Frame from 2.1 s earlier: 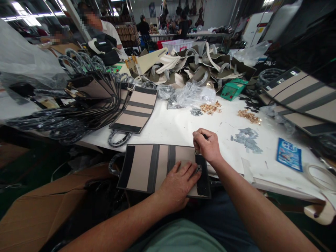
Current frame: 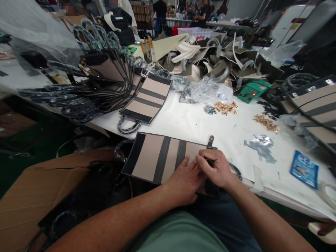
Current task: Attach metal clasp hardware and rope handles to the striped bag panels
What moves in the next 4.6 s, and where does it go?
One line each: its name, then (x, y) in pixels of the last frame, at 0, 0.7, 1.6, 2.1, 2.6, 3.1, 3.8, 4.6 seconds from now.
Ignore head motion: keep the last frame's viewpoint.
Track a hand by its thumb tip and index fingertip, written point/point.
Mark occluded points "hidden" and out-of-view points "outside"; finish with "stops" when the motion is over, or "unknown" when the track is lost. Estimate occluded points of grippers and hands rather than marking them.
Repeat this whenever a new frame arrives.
striped bag panel with black outer face and handles: (171, 161) (173, 161) (176, 170) (218, 206) outside (246, 192) (243, 195) (255, 196)
hand tool with wrapped handle: (208, 162) (228, 159) hidden hidden hidden hidden hidden (236, 164)
left hand: (198, 193)/(211, 172) (199, 194)/(209, 174) (210, 203)/(218, 192) unknown
right hand: (199, 157)/(210, 169) (225, 152)/(226, 167) (230, 190)/(217, 180) unknown

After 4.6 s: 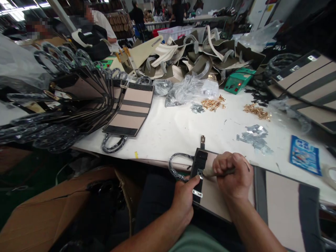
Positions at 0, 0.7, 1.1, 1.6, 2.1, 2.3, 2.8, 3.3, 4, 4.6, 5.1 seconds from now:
striped bag panel with black outer face and handles: (252, 203) (247, 200) (246, 193) (246, 193) (249, 198) (251, 199) (253, 199) (247, 195) (245, 195) (244, 199) (240, 196)
hand tool with wrapped handle: (223, 172) (201, 160) (200, 165) (207, 169) (220, 164) (216, 167) hidden hidden hidden hidden hidden
left hand: (202, 176)/(200, 179) (201, 177)/(201, 178) (200, 178)/(200, 177) (200, 179)/(201, 179) (201, 178)/(202, 179) (202, 178)/(202, 178) (192, 181)/(196, 172) (196, 166)/(202, 152) (196, 166)/(202, 152) (195, 168)/(202, 153) (197, 170)/(202, 154)
right hand: (234, 154)/(231, 169) (190, 152)/(198, 168) (188, 161)/(198, 174) (203, 164)/(207, 178) (206, 160)/(213, 171) (211, 162)/(206, 158) (210, 159)/(205, 155) (209, 156)/(205, 154) (211, 170)/(204, 160) (226, 156)/(221, 155) (235, 137)/(235, 134)

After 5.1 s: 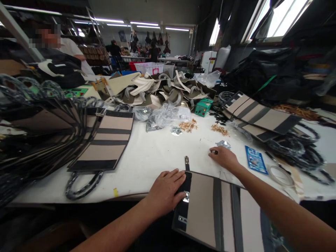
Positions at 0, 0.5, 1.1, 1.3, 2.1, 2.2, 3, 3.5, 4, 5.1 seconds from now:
striped bag panel with black outer face and handles: (225, 212) (224, 215) (223, 200) (222, 192) (226, 219) (226, 220) (227, 222) (228, 220) (229, 220) (229, 214)
left hand: (185, 195)/(188, 177) (185, 196)/(187, 177) (184, 197)/(186, 177) (183, 197)/(185, 178) (185, 188)/(186, 176) (185, 188)/(186, 176) (185, 184)/(185, 173) (187, 179)/(185, 175) (188, 178)/(184, 175) (189, 176)/(186, 174)
right hand: (210, 154)/(210, 152) (215, 157)/(213, 156) (216, 160)/(213, 158) (215, 159)/(213, 157) (191, 178)/(187, 178) (190, 178)/(187, 178) (191, 179)/(188, 179) (191, 179)/(190, 179) (195, 182)/(193, 182) (214, 172)/(212, 177)

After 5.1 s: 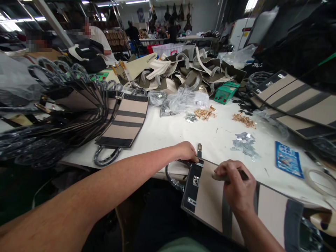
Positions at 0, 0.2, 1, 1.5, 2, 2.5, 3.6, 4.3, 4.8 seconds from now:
striped bag panel with black outer face and handles: (239, 206) (238, 205) (237, 197) (236, 201) (236, 199) (233, 201) (231, 205) (235, 200) (236, 199)
hand tool with wrapped handle: (229, 176) (228, 169) (202, 157) (212, 159) (208, 155) (196, 155) (205, 159) (206, 155) (208, 151)
right hand: (228, 162)/(225, 167) (238, 155)/(235, 167) (194, 151)/(199, 163) (206, 151)/(210, 163) (199, 148)/(204, 160) (186, 154)/(193, 163) (204, 151)/(210, 162) (205, 145)/(210, 155) (205, 143)/(211, 153)

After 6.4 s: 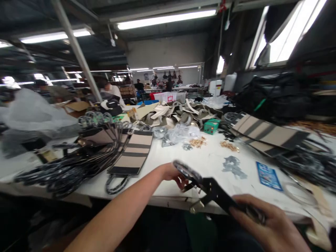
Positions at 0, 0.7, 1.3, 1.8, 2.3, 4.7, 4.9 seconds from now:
striped bag panel with black outer face and handles: (218, 194) (201, 193) (203, 195) (203, 194) (203, 196) (199, 196) (196, 195)
hand tool with wrapped handle: (253, 212) (237, 185) (232, 202) (230, 201) (232, 195) (225, 175) (225, 175)
left hand: (195, 181)/(193, 182) (188, 169)/(186, 164) (182, 173)/(186, 175) (183, 175)/(182, 168) (184, 178)/(188, 178) (189, 188)/(185, 182) (182, 179)/(183, 181)
right hand: (232, 219)/(231, 208) (218, 180)/(225, 164) (221, 173)/(223, 179) (217, 174)/(221, 178) (215, 172)/(220, 167) (205, 178)/(212, 189) (206, 177)/(212, 188)

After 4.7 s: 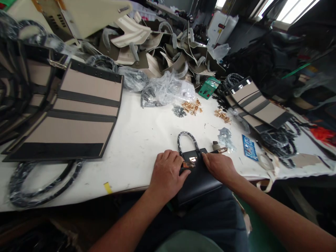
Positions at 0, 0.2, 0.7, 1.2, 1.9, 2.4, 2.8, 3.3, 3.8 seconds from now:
striped bag panel with black outer face and handles: (197, 177) (196, 178) (201, 184) (203, 182) (207, 178) (205, 170) (208, 172) (211, 190) (212, 190)
left hand: (187, 171)/(183, 164) (180, 162)/(183, 164) (174, 166)/(179, 157) (182, 171)/(191, 164) (195, 169)/(196, 162) (193, 167)/(195, 161) (190, 166)/(195, 160) (192, 181)/(197, 175) (190, 182)/(197, 175)
right hand: (203, 154)/(208, 165) (206, 155)/(209, 165) (210, 158)/(214, 167) (213, 161)/(212, 160) (207, 160)/(205, 151) (215, 149)/(214, 142) (218, 150)/(214, 148) (227, 173)/(223, 171) (229, 175)/(228, 175)

